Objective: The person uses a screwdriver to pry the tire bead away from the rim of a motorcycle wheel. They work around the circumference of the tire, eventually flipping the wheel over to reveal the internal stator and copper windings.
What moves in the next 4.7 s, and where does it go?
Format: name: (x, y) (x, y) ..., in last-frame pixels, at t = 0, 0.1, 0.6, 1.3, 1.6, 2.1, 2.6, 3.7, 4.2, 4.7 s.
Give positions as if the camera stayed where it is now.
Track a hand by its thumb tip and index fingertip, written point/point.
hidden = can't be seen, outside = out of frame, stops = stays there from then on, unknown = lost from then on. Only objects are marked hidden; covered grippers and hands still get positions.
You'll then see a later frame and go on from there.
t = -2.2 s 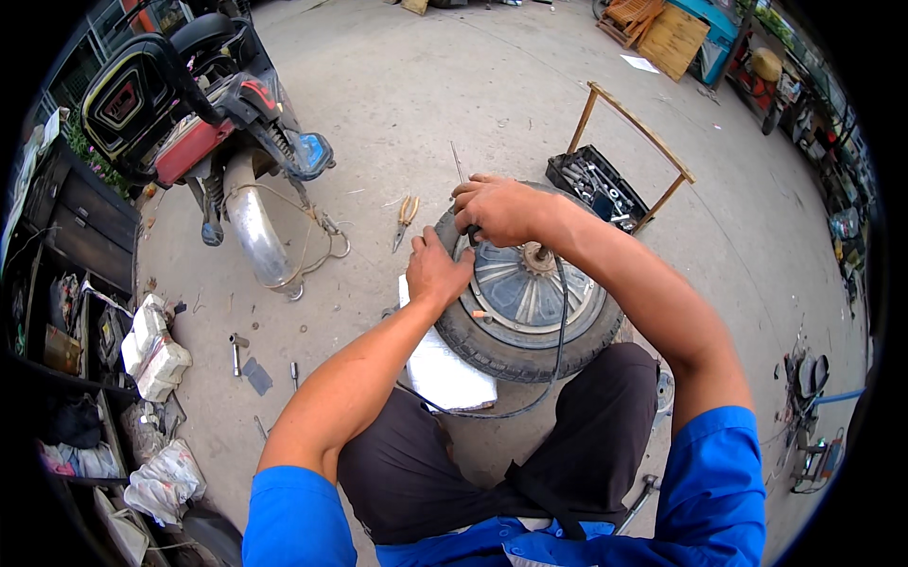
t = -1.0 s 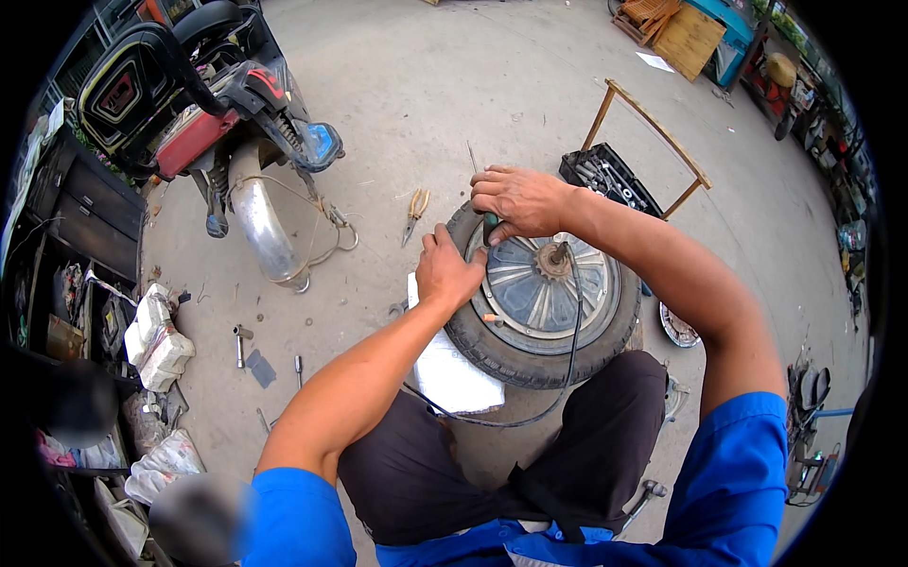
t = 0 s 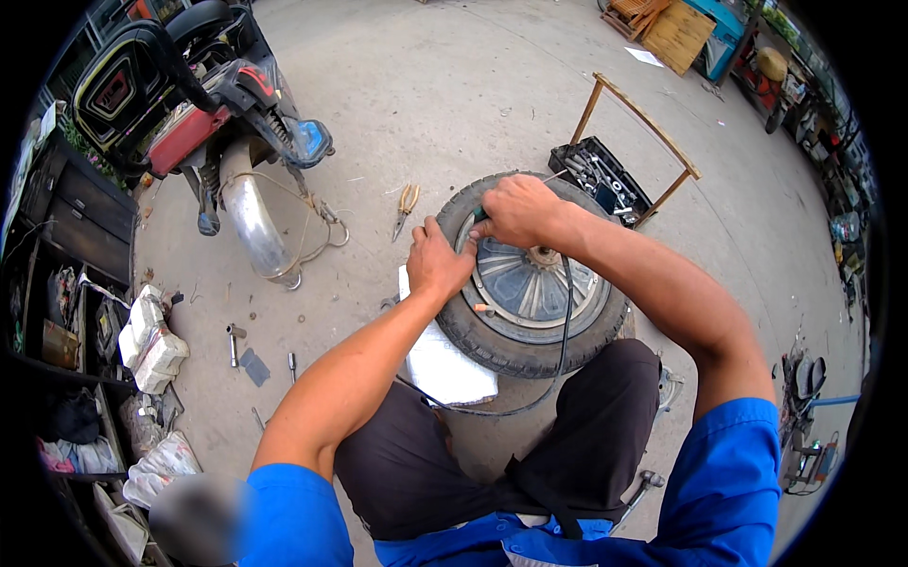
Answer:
green-handled screwdriver: (505, 203) (506, 203) (501, 202) (498, 186) (486, 228) (482, 239) (460, 239) (459, 225) (463, 224) (484, 235)
left hand: (471, 242)/(433, 226) (471, 242)/(433, 225) (471, 243)/(431, 224) (447, 225)/(429, 217) (446, 227)/(429, 217) (448, 228)/(428, 217) (449, 227)/(429, 218) (455, 231)/(435, 225) (445, 228)/(428, 220) (446, 227)/(427, 218)
right hand: (476, 236)/(503, 217) (476, 234)/(504, 216) (475, 230)/(500, 210) (479, 210)/(494, 197) (486, 265)/(478, 242) (489, 283)/(479, 262) (499, 274)/(484, 272) (448, 227)/(455, 218) (451, 213)/(449, 227) (478, 207)/(473, 216)

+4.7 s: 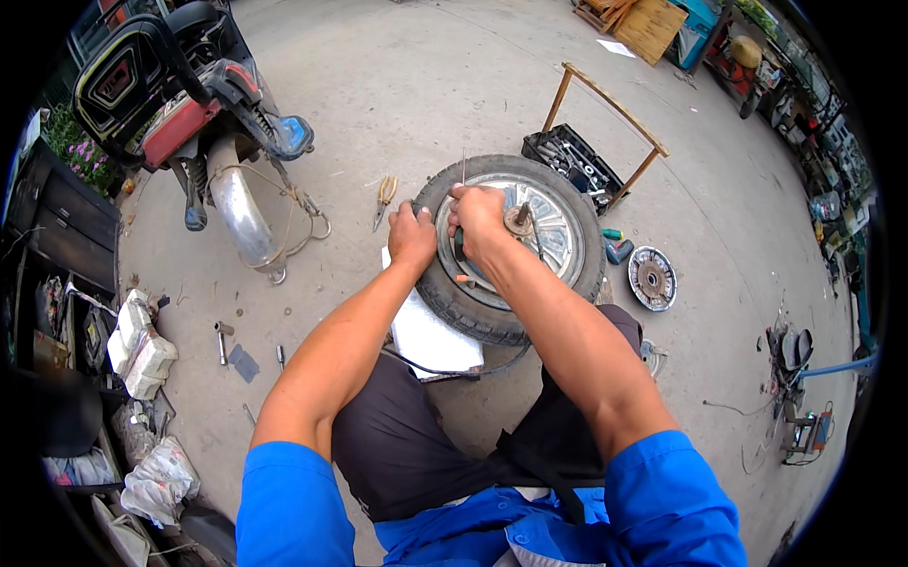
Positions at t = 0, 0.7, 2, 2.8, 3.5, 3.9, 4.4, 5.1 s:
green-handled screwdriver: (461, 213) (456, 209) (545, 280) (532, 269) (532, 271) (531, 268) (525, 273) (524, 273)
right hand: (454, 186)/(450, 195) (445, 229)/(448, 206) (523, 298)/(535, 283) (513, 289)/(526, 276) (500, 294)/(520, 279) (498, 287)/(516, 278) stops

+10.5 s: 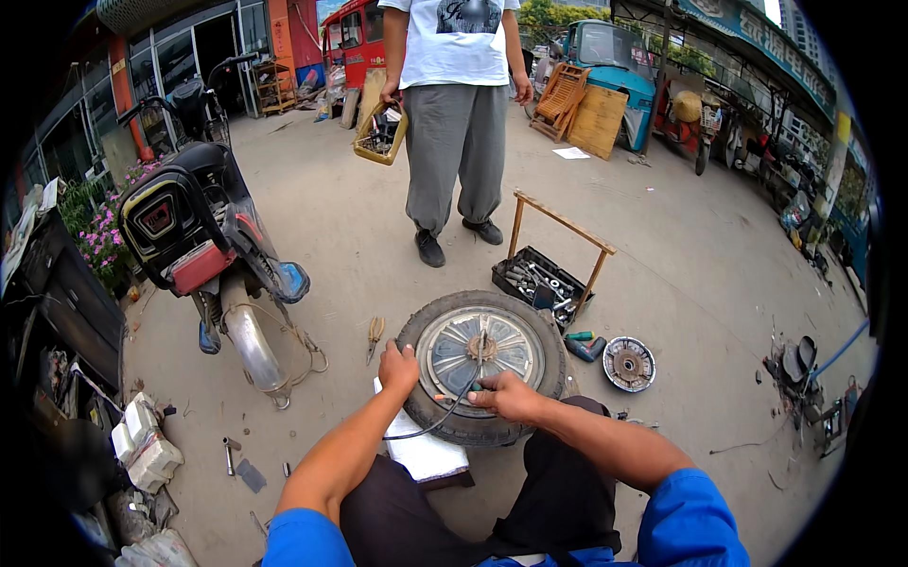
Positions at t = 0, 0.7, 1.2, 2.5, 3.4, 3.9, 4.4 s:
green-handled screwdriver: (495, 388) (507, 381) (536, 365) (531, 376) (530, 375) (547, 345) (555, 341)
right hand: (466, 395)/(467, 401) (492, 391)/(506, 387) (522, 378)/(534, 376) (514, 387)/(521, 393) (512, 381)/(521, 394) (527, 355)/(533, 362) (538, 345)/(547, 349)

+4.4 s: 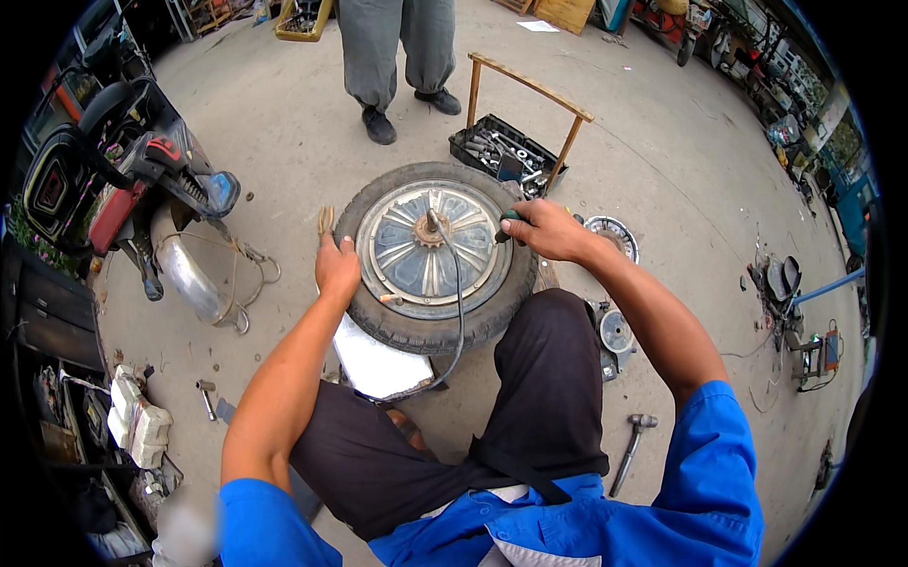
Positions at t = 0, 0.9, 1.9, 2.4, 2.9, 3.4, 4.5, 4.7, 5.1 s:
green-handled screwdriver: (524, 220) (516, 222) (519, 219) (515, 180) (504, 180) stops
right hand: (502, 225)/(515, 229) (499, 232)/(503, 225) (494, 235)/(515, 224) (486, 188)/(509, 188) (478, 191)/(496, 186) (481, 201)/(481, 185) (485, 198)/(491, 180) stops

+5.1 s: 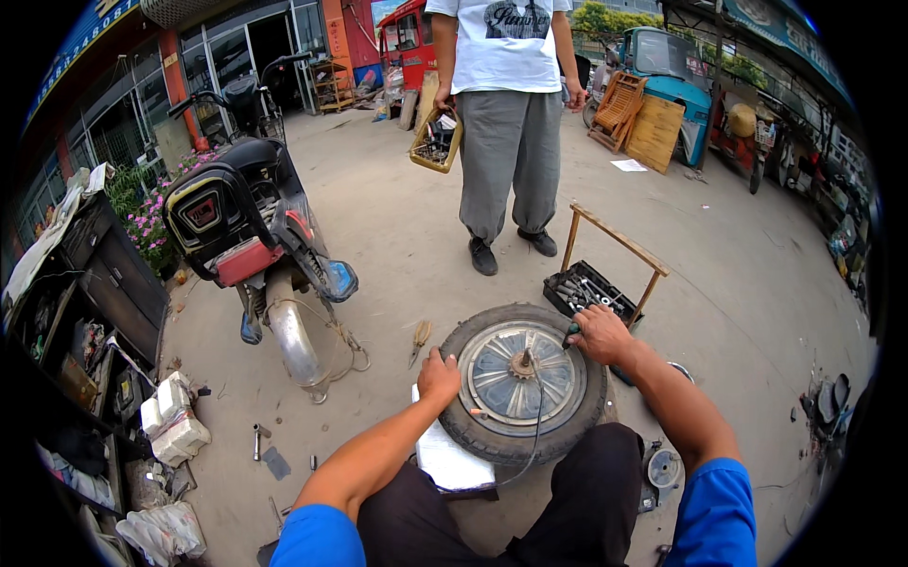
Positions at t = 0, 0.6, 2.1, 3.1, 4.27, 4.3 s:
green-handled screwdriver: (585, 329) (584, 334) (584, 329) (558, 307) stops
right hand: (567, 342)/(579, 330) (563, 340)/(579, 331) (564, 337)/(581, 328) (539, 315)/(551, 307) stops

